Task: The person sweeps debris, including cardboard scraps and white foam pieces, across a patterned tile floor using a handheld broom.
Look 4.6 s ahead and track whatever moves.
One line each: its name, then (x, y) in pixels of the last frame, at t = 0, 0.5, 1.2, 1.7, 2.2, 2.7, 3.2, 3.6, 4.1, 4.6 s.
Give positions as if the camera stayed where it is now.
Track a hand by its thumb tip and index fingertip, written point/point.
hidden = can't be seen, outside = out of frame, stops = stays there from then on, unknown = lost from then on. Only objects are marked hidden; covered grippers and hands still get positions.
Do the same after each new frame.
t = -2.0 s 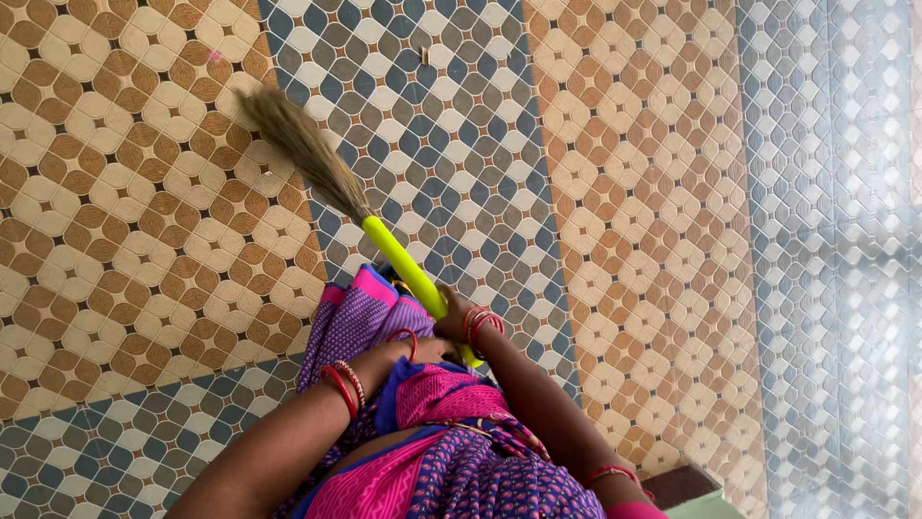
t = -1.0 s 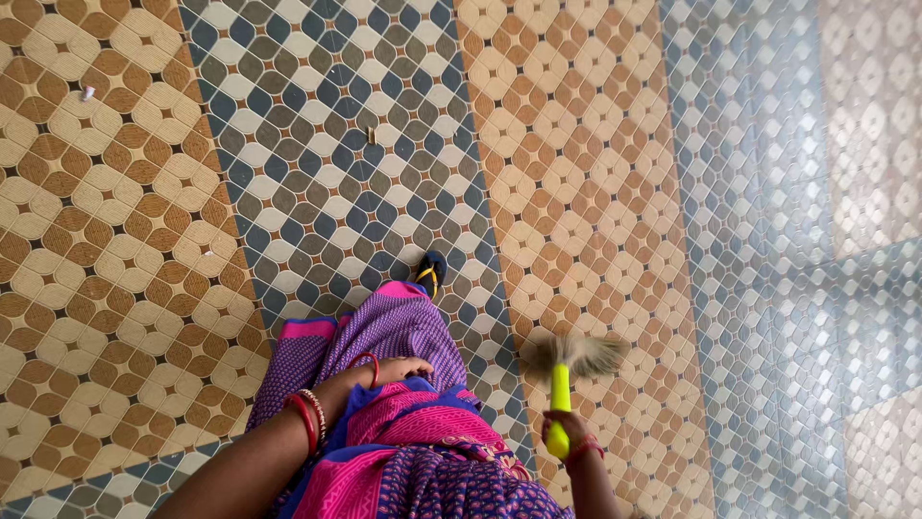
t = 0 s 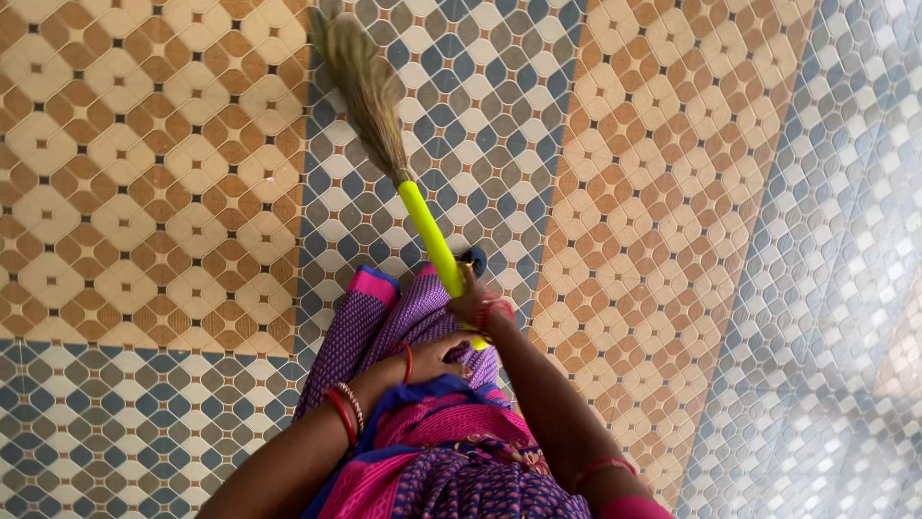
grass broom with neon green handle: (408, 189) (573, 301) (550, 317) (390, 195) (181, 51) (541, 96) outside outside outside outside
tiny tan cardboard bit: (459, 114) (459, 114) (459, 114) (315, 106) outside (129, 149) stops
left hand: (467, 374)/(477, 336) (465, 388)/(481, 357) (505, 356)/(514, 326) (423, 290)/(434, 289) (342, 234)/(363, 226) (372, 149)/(389, 131) (421, 59)/(437, 49) (476, 9)/outside outside outside
right hand: (446, 305)/(453, 263) (531, 449)/(549, 426) (544, 404)/(552, 393) (440, 318)/(436, 307) (304, 192)/(317, 140) (501, 178)/(516, 183) (464, 91)/(482, 74) (509, 12)/outside outside/(627, 10) outside

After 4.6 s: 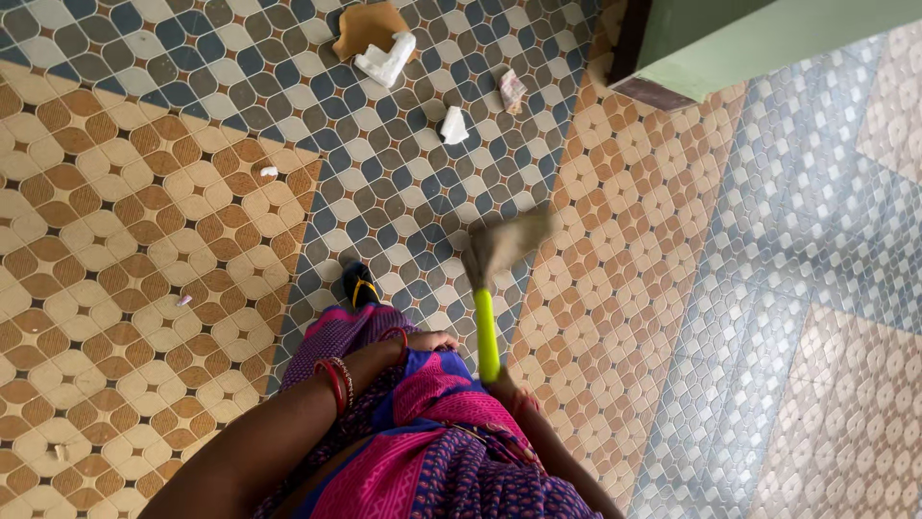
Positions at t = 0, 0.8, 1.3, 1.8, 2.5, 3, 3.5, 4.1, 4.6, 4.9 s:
grass broom with neon green handle: (483, 296) (475, 185) (532, 164) outside (476, 0) (438, 26) (438, 13) outside outside outside
white foam wedge: (454, 125) outside (319, 18) stops
L-shaped white foam piece: (386, 62) outside outside stops
rounded brown cardboard scrap: (367, 29) outside outside stops
left hand: (450, 366)/(463, 346) (505, 284)/(511, 262) (563, 239)/(562, 221) (604, 136)/(594, 140) (535, 79)/(529, 97) (510, 102)/(497, 105) (513, 96)/(500, 95) (559, 34)/(552, 33) (607, 9)/(574, 34) (585, 19)/(566, 51)
right hand: (465, 377)/(473, 368) (562, 313)/(562, 273) (595, 248)/(579, 229) (651, 120)/(644, 111) (525, 99)/(520, 90) (509, 128)/(508, 120) (519, 101)/(517, 101) (534, 29)/(534, 55) (577, 6)/(568, 20) (557, 28)/(560, 33)

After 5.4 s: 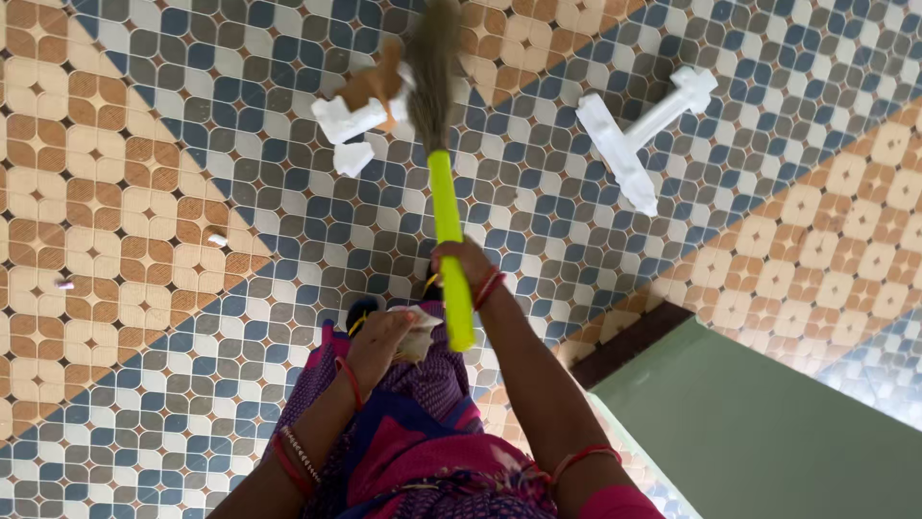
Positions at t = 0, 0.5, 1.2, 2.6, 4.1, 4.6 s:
grass broom with neon green handle: (439, 157) (601, 281) (428, 163) (468, 155) (288, 218) (133, 260)
crumpled white and pink wrapper: (415, 334) (433, 342) (456, 352) (543, 230) (325, 345) (231, 381)
jagged white foam chunk: (399, 105) outside stops
rounded brown cardboard scrap: (375, 87) outside stops
tiny white foam bit: (216, 241) (216, 241) (216, 241) (216, 241) (132, 282) outside
left hand: (406, 316)/(422, 327) (506, 397)/(497, 380) (463, 365)/(452, 327) (537, 222)/(538, 215) (311, 360)/(309, 340) (213, 407)/(193, 391)
right hand: (436, 248)/(436, 257) (527, 354)/(533, 352) (431, 244)/(431, 254) (538, 165)/(534, 154) (365, 215)/(352, 180) (254, 257)/(228, 220)

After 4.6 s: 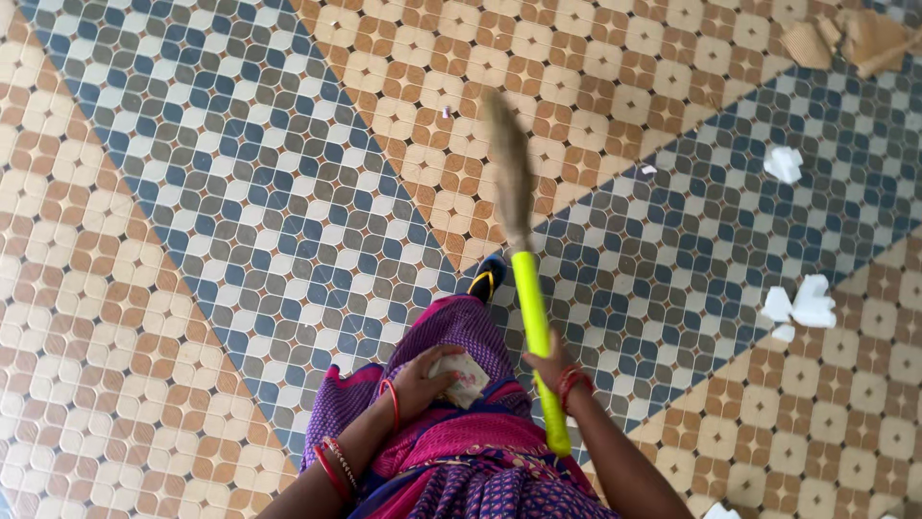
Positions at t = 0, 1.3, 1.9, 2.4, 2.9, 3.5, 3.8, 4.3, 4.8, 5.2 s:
grass broom with neon green handle: (521, 258) (485, 70) (437, 105) outside (322, 24) outside outside outside outside outside
crumpled white and pink wrapper: (462, 378) (466, 130) (405, 113) (383, 68) (382, 5) outside outside outside outside outside
left hand: (453, 377)/(459, 351) (471, 125)/(470, 113) (414, 96)/(412, 104) (386, 46)/(387, 56) outside/(379, 2) outside outside outside outside outside
right hand: (525, 354)/(548, 329) (505, 159)/(520, 144) (477, 151)/(486, 162) (485, 58)/(501, 63) (371, 55)/(387, 60) outside/(540, 3) outside outside outside outside

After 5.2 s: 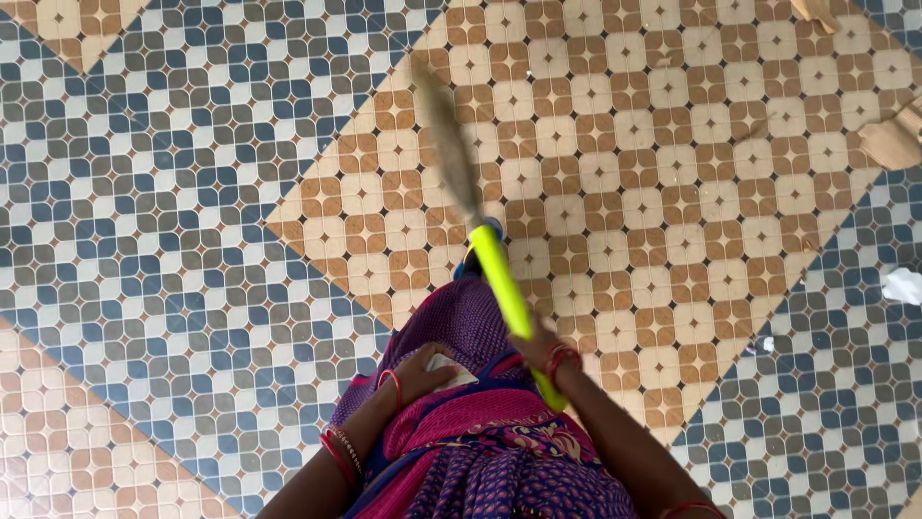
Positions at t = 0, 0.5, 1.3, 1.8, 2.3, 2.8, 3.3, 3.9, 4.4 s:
grass broom with neon green handle: (481, 234) (447, 228) (484, 55) (414, 112) (582, 11) outside outside outside outside
crumpled white and pink wrapper: (449, 372) (467, 263) (481, 156) (446, 93) (389, 15) outside outside outside outside
left hand: (455, 372)/(448, 358) (468, 258)/(462, 251) (485, 149)/(477, 146) (449, 88)/(445, 88) (390, 6)/(391, 15) outside outside outside outside
right hand: (513, 337)/(527, 316) (501, 273)/(508, 268) (516, 153)/(527, 139) (474, 150)/(481, 145) (557, 51)/(558, 73) outside outside outside outside

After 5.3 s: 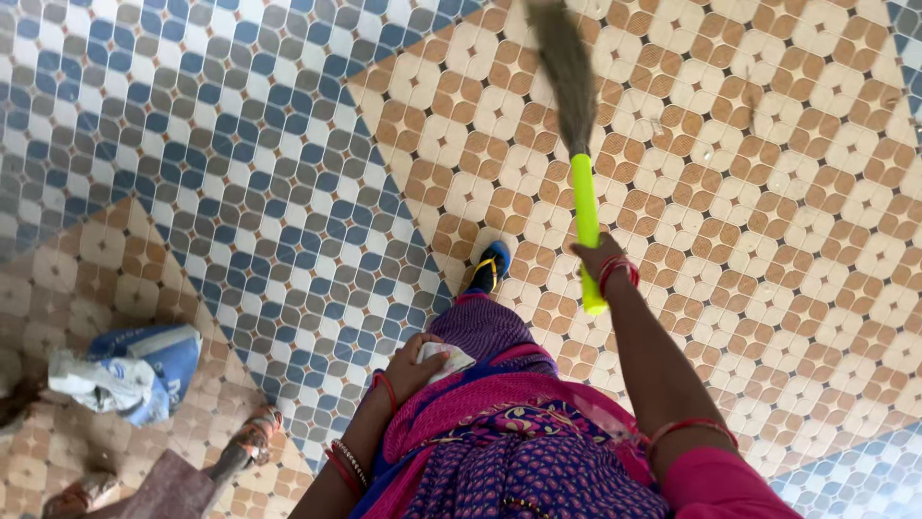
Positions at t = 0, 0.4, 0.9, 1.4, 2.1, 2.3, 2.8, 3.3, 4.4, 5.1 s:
grass broom with neon green handle: (581, 161) (524, 237) (577, 206) (551, 327) (631, 147) (694, 71) (699, 268) (687, 206) (789, 231) outside
crumpled white and pink wrapper: (445, 359) (459, 319) (433, 252) (454, 233) (520, 154) (553, 153) (607, 160) (669, 60) outside outside
left hand: (444, 357)/(438, 346) (460, 313)/(457, 302) (436, 253)/(441, 236) (455, 234)/(463, 221) (525, 157)/(521, 148) (558, 155)/(556, 144) (612, 156)/(614, 151) (677, 58)/(677, 61) outside outside
right hand: (572, 249)/(586, 248) (552, 337)/(577, 310) (544, 294)/(566, 296) (462, 383)/(469, 387) (563, 220)/(560, 225) (616, 164)/(623, 167) (573, 285)/(591, 301) (606, 177)/(598, 182) (715, 170)/(704, 190) (830, 65)/(832, 84)

